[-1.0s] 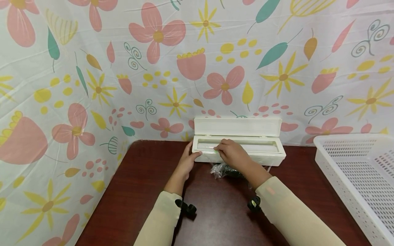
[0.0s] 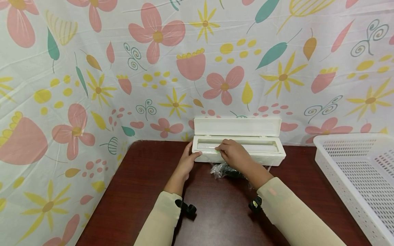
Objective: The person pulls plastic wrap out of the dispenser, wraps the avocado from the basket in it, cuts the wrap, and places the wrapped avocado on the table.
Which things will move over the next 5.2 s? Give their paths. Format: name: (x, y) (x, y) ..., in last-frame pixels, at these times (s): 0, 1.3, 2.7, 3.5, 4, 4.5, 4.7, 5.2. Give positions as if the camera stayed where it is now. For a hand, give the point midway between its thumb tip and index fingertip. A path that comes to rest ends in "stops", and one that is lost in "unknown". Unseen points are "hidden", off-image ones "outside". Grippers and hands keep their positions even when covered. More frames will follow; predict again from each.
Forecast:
small green slide cutter: hidden (223, 151) (225, 151) (228, 151) (229, 152) stops
right hand: (224, 150) (225, 152) (227, 151) (229, 152) (230, 152) stops

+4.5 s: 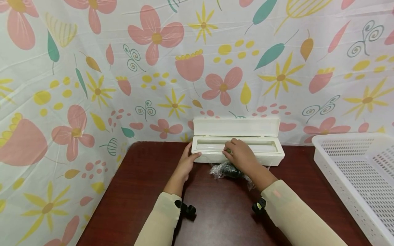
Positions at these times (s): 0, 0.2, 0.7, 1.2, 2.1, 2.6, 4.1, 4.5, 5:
small green slide cutter: (229, 151) (229, 151) (231, 151) (232, 151) (234, 151) (235, 151) stops
right hand: (230, 152) (231, 152) (232, 152) (233, 152) (235, 152) (236, 152) (238, 152) stops

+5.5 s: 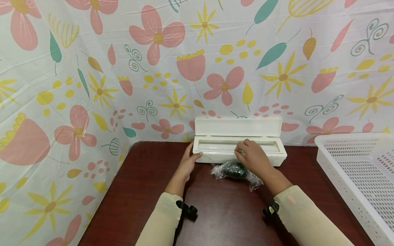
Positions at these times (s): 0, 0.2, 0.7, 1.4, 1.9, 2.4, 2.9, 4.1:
small green slide cutter: (241, 151) (241, 151) (242, 151) (242, 151) (243, 151) (245, 151) (246, 151) (249, 151)
right hand: (242, 152) (242, 152) (243, 152) (243, 152) (244, 152) (246, 152) (247, 152) (250, 152)

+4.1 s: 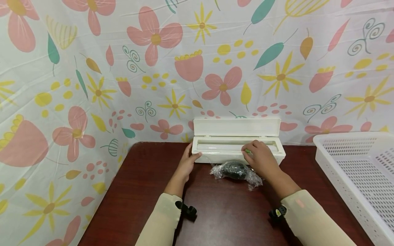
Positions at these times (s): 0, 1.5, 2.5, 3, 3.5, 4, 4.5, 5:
small green slide cutter: (247, 151) (250, 152) (253, 151) (254, 151) (256, 151) (257, 151) stops
right hand: (249, 152) (252, 152) (254, 152) (256, 152) (258, 152) (259, 152) stops

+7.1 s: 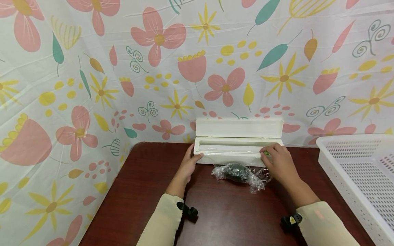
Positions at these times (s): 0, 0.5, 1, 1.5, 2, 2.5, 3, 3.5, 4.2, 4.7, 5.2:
small green slide cutter: (267, 153) (268, 153) (270, 153) (271, 153) (272, 153) (274, 153) (276, 153) (278, 153) (281, 154) (285, 155) (285, 156)
right hand: (268, 154) (270, 154) (272, 153) (273, 153) (275, 153) (276, 153) (278, 153) (280, 153) (283, 153) stops

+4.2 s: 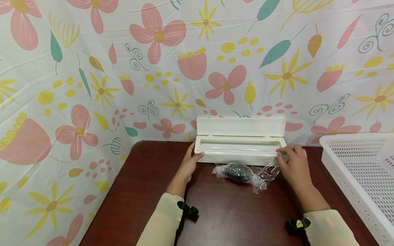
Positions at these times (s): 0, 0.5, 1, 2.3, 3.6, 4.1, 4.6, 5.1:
left hand: (206, 146) (206, 146) (205, 146) (241, 172) (241, 169) (241, 174) stops
right hand: (286, 152) (288, 153) (289, 152) (247, 174) (251, 169) (252, 171) (252, 171) (247, 172)

